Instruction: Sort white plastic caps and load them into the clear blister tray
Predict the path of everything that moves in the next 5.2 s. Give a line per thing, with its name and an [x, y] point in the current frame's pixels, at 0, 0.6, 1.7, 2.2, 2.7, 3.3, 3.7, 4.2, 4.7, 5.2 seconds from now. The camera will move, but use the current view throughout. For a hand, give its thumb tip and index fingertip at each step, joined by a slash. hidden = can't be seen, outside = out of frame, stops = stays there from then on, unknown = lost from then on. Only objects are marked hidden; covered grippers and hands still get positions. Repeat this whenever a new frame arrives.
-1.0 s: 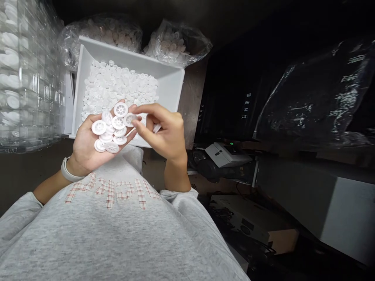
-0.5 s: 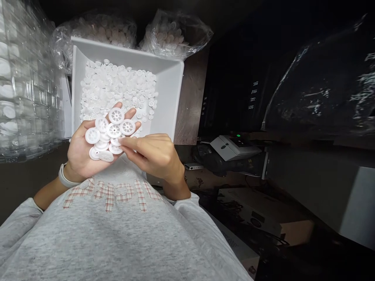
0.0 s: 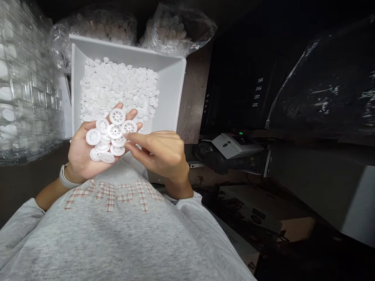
handful of white plastic caps: [110, 136] [109, 137] [113, 139] [112, 145] [108, 131] [106, 132] [106, 131] [103, 131] [107, 134] [109, 135]
left hand: [103, 119]/[111, 104] [101, 120]/[112, 103] [109, 117]/[124, 107] [111, 121]/[123, 122] [95, 114]/[109, 99] [94, 118]/[107, 102] [92, 117]/[107, 101] [91, 117]/[107, 99] [94, 118]/[109, 101] [96, 118]/[109, 101]
right hand: [125, 143]/[127, 138] [130, 134]/[133, 129] [127, 141]/[124, 139] [104, 122]/[115, 118] [127, 130]/[135, 131] [121, 134]/[134, 138] [130, 131]/[136, 135] [129, 131]/[133, 138] [122, 144]/[113, 140] [122, 145]/[117, 146]

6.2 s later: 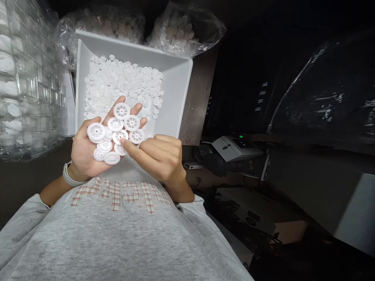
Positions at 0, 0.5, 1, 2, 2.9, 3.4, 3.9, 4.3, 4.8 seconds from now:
left hand: [102, 115]/[120, 99] [100, 112]/[115, 98] [101, 113]/[116, 98] [101, 113]/[115, 97] [103, 112]/[115, 97] [100, 112]/[115, 94] stops
right hand: [130, 144]/[124, 142] [131, 146]/[127, 145] [132, 147]/[130, 146] [132, 156]/[130, 157] [129, 151]/[125, 150] [120, 157]/[114, 155] [123, 159]/[120, 158] [125, 161]/[127, 160] [119, 162]/[120, 160]

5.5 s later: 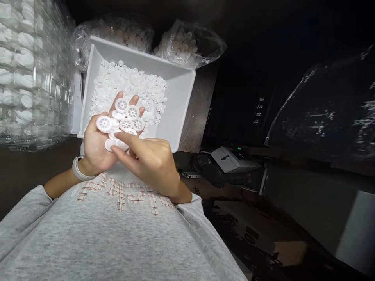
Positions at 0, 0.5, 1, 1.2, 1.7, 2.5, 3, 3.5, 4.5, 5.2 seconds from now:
left hand: [111, 110]/[120, 92] [114, 113]/[126, 92] [113, 113]/[124, 91] [111, 111]/[124, 90] [112, 113]/[125, 92] [113, 122]/[124, 93] [113, 125]/[123, 92] [113, 129]/[125, 93] [113, 131]/[124, 94] [111, 113]/[128, 93]
right hand: [113, 147]/[117, 139] [105, 135]/[110, 119] [111, 141]/[116, 129] [115, 132]/[121, 129] [119, 126]/[122, 124] [132, 135]/[133, 121] [133, 139]/[132, 131] [133, 140]/[134, 133] [132, 136]/[139, 128] [181, 121]/[172, 137]

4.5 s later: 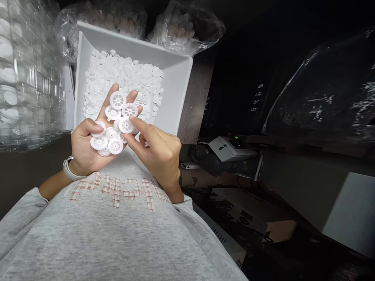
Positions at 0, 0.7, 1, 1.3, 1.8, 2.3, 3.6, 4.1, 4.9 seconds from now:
left hand: [104, 127]/[115, 86] [102, 107]/[119, 85] [104, 107]/[120, 86] [108, 112]/[123, 89] [109, 114]/[121, 91] [107, 113]/[116, 90] [105, 106]/[119, 85] [104, 108]/[115, 87] [98, 107]/[111, 81]
right hand: [125, 131]/[132, 121] [175, 112]/[166, 130] [115, 131]/[108, 128] [113, 137]/[107, 135] [113, 138]/[107, 136] [127, 121]/[124, 125] [113, 132]/[114, 119] [112, 128]/[112, 117] [120, 138]/[115, 139]

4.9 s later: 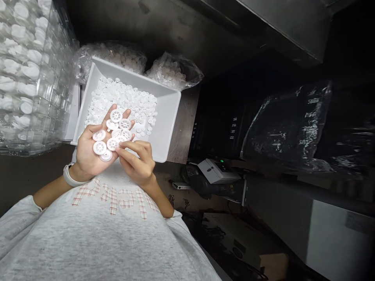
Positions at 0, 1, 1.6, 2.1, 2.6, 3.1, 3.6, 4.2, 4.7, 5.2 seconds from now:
handful of white plastic caps: [112, 136] [110, 133] [108, 131] [106, 131] [105, 132] [105, 132] [109, 132] [115, 136] [116, 131] [138, 112]
left hand: [105, 122]/[117, 104] [102, 121]/[112, 102] [97, 119]/[103, 102] [95, 121]/[101, 102] [95, 120]/[104, 102] [96, 119]/[102, 100] [96, 119]/[108, 100] [105, 121]/[121, 107] [101, 117]/[117, 103] [152, 126]/[160, 101]
right hand: [120, 150]/[116, 151] [102, 167]/[104, 154] [107, 150]/[115, 146] [105, 151]/[113, 147] [105, 153]/[111, 147] [110, 154]/[110, 150] [121, 149]/[121, 143] [134, 128]/[139, 119] [134, 132]/[141, 103] [146, 102]/[136, 85]

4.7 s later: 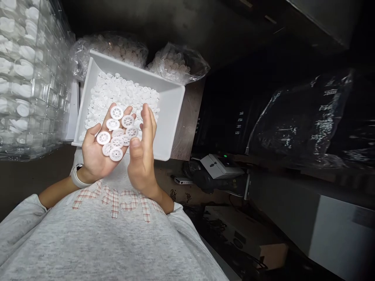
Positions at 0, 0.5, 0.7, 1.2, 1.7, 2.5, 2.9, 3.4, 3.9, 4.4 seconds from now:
handful of white plastic caps: [117, 133] [141, 113] [137, 123] [132, 124] [141, 129] [142, 139] [142, 143] [142, 149] [138, 153] [127, 149]
left hand: [100, 120]/[117, 103] [156, 129]/[165, 101] [124, 120]/[127, 101] [116, 111]/[117, 100] [146, 134]/[130, 105] [127, 137]/[126, 112] [127, 145]/[123, 120] [122, 146]/[123, 125] [123, 141]/[133, 127] [120, 141]/[127, 125]
right hand: [136, 137]/[144, 104] [148, 102]/[137, 82] [164, 98]/[140, 83] [148, 106]/[141, 104] [160, 110]/[153, 114] [178, 114]/[164, 125] [179, 124]/[168, 131] [178, 131]/[165, 138] [192, 128]/[178, 132] [167, 130]/[152, 138]

